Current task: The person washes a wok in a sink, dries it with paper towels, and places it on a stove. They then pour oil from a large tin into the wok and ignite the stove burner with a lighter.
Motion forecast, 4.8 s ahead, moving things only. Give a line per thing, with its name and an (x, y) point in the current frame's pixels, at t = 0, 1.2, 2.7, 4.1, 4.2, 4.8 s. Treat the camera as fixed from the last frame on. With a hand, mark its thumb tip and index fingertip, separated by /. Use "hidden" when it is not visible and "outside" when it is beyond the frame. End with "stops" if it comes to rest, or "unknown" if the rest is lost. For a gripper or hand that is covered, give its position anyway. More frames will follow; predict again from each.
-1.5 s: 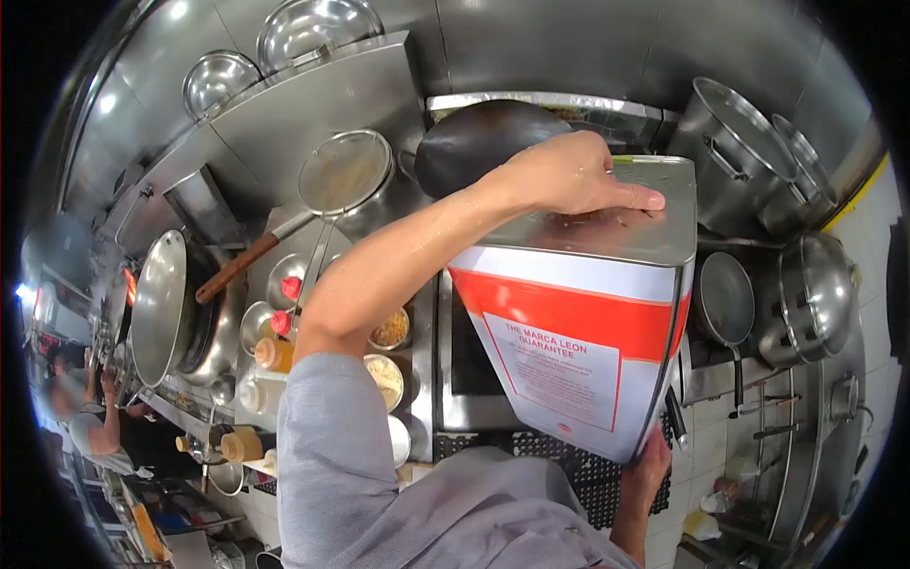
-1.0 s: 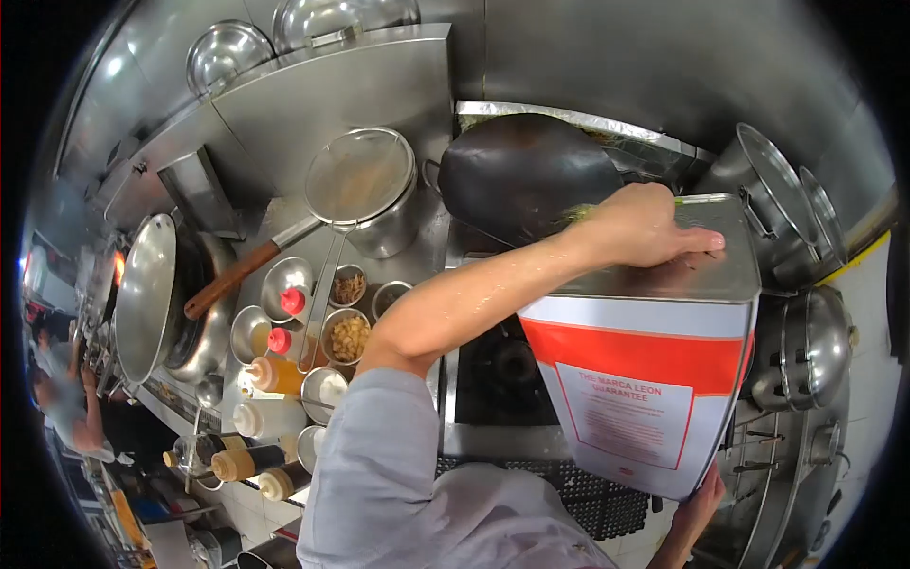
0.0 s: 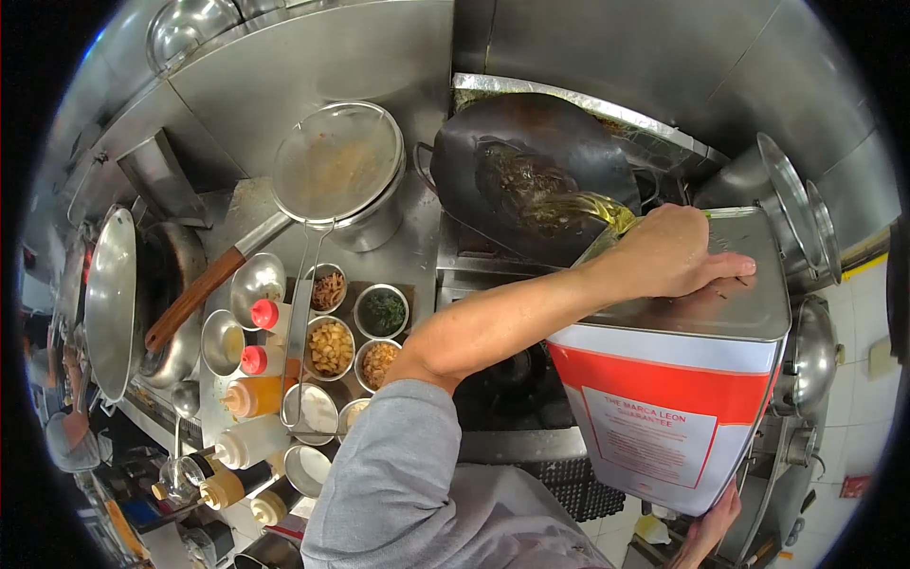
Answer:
large red and white oil tin: (668, 358) (687, 349) (689, 336) (686, 333) (682, 333) (686, 364)
left hand: (754, 283)/(689, 275) (741, 247)/(691, 247) (737, 226)/(682, 238) (728, 219)/(679, 246) (727, 219)/(679, 245) (813, 315)/(769, 291)
right hand: (735, 479)/(723, 471) (758, 468)/(748, 463) (778, 458)/(772, 450) (790, 460)/(785, 451) (788, 459)/(783, 451) (680, 472)/(672, 459)

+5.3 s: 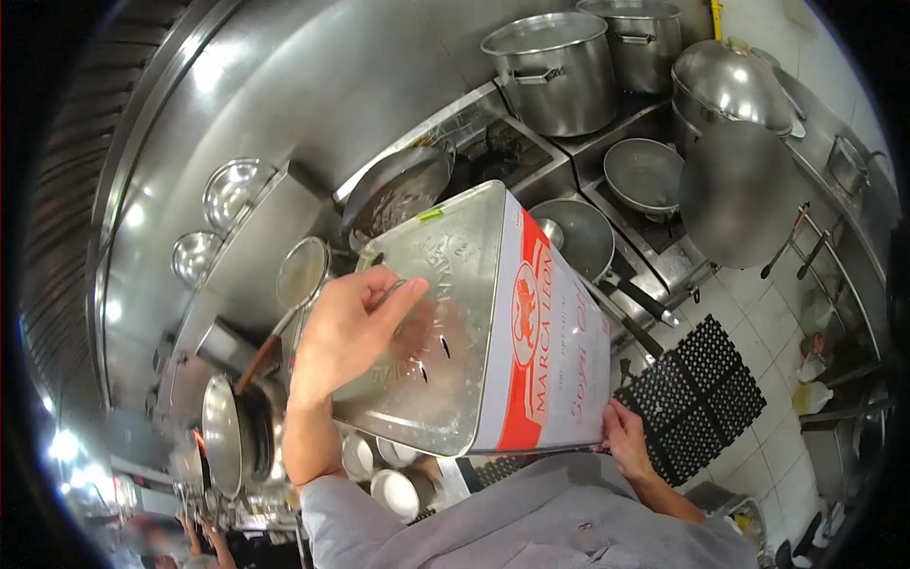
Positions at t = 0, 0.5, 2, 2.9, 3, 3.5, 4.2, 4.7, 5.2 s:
large red and white oil tin: (483, 327) (612, 449) (465, 507) hidden hidden hidden hidden hidden hidden
left hand: (417, 285)/(394, 310) (645, 478)/(618, 485) (476, 515)/(479, 516) (687, 390)/(676, 391) (666, 399)/(653, 398) (819, 246)/(815, 248) (879, 237)/(876, 227) unknown
right hand: (606, 408)/(595, 402) (704, 482)/(695, 483) (581, 510)/(588, 502) (755, 484)/(751, 481) (769, 468)/(765, 466) (859, 342)/(855, 343) (875, 202)/(873, 209) unknown

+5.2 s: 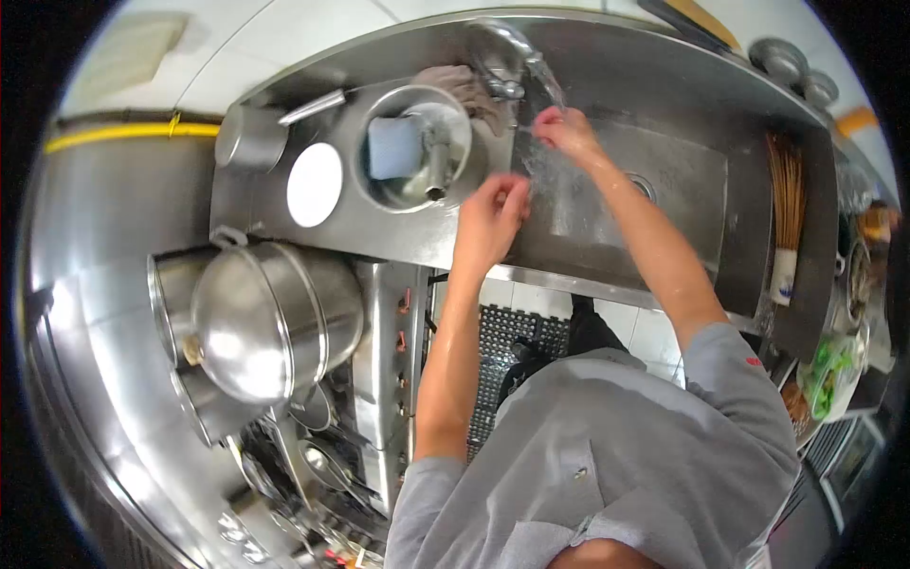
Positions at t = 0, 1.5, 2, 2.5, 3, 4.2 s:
left hand: (516, 187)/(516, 190) (635, 214)/(631, 217) (560, 138)/(556, 142) (484, 461)/(484, 459) (540, 498)/(543, 494) unknown
right hand: (533, 127)/(540, 130) (574, 151)/(573, 152) (520, 118)/(517, 128) (575, 172)/(581, 168) (487, 365)/(493, 352) (475, 521)/(477, 517)

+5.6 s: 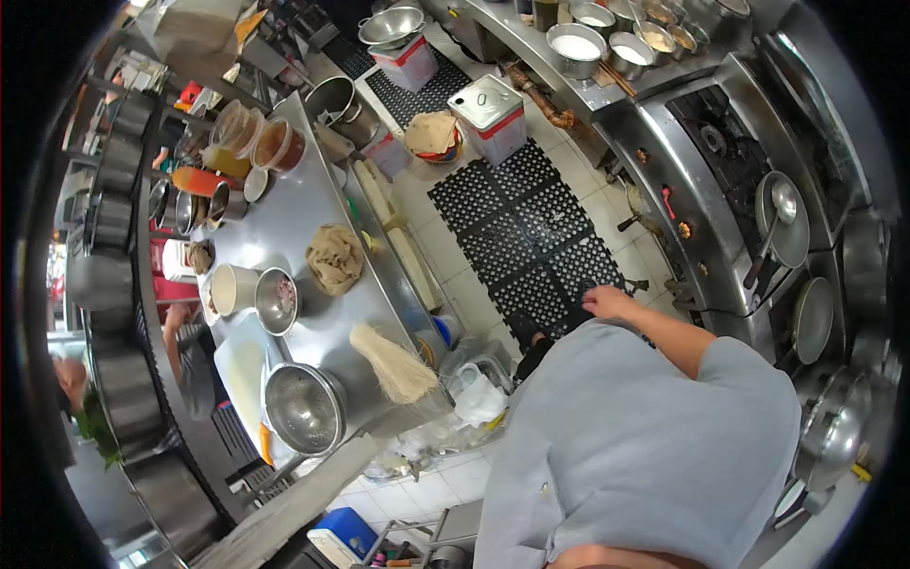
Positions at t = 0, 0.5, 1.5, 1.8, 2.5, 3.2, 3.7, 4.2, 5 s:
purple long-neck lighter: hidden (627, 252) (789, 132) (785, 105) stops
left hand: (341, 560)/(348, 553) (589, 207)/(590, 207) (674, 208)/(678, 212) (673, 204)/(671, 211) (639, 214)/(638, 220) (673, 198)/(672, 205) stops
right hand: (575, 308)/(574, 305) (637, 275)/(624, 255) (794, 134)/(785, 129) (787, 96)/(784, 93) stops

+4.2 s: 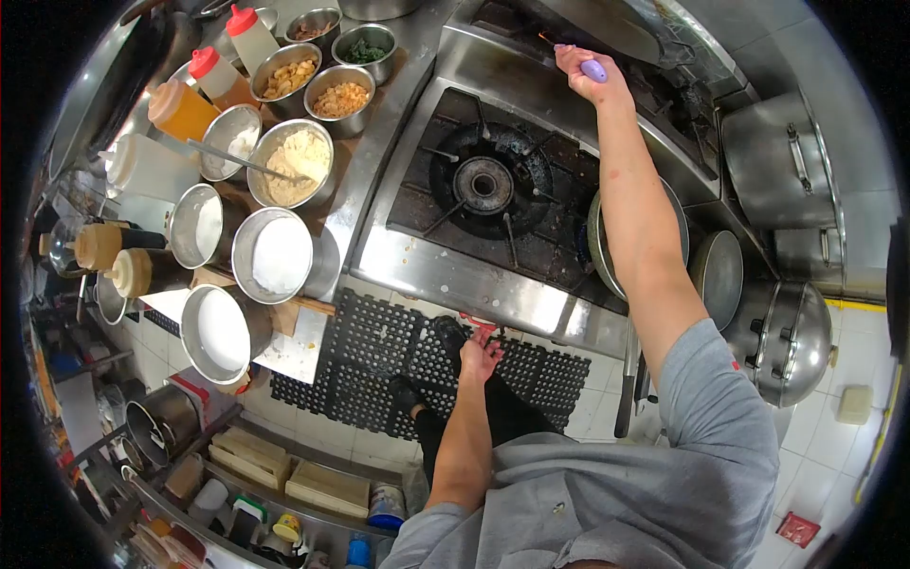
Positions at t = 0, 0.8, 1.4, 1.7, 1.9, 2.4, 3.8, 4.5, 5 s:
purple long-neck lighter: (590, 68) (588, 69) (471, 382) (427, 440) (387, 466) (371, 489) (386, 467) (381, 488) outside
left hand: (479, 332)/(488, 325) (479, 329)/(489, 325) (446, 365)/(474, 358) (427, 421)/(429, 422) (392, 449)/(391, 452) (373, 475)/(374, 479) (390, 455)/(389, 458) (385, 480)/(378, 474) outside
right hand: (576, 48)/(566, 46) (576, 50)/(565, 48) (480, 409)/(479, 384) (479, 376)/(470, 374) (508, 332)/(497, 329) (495, 325)/(491, 325) (493, 325)/(490, 323) (444, 408)/(447, 409) (429, 430)/(433, 427)

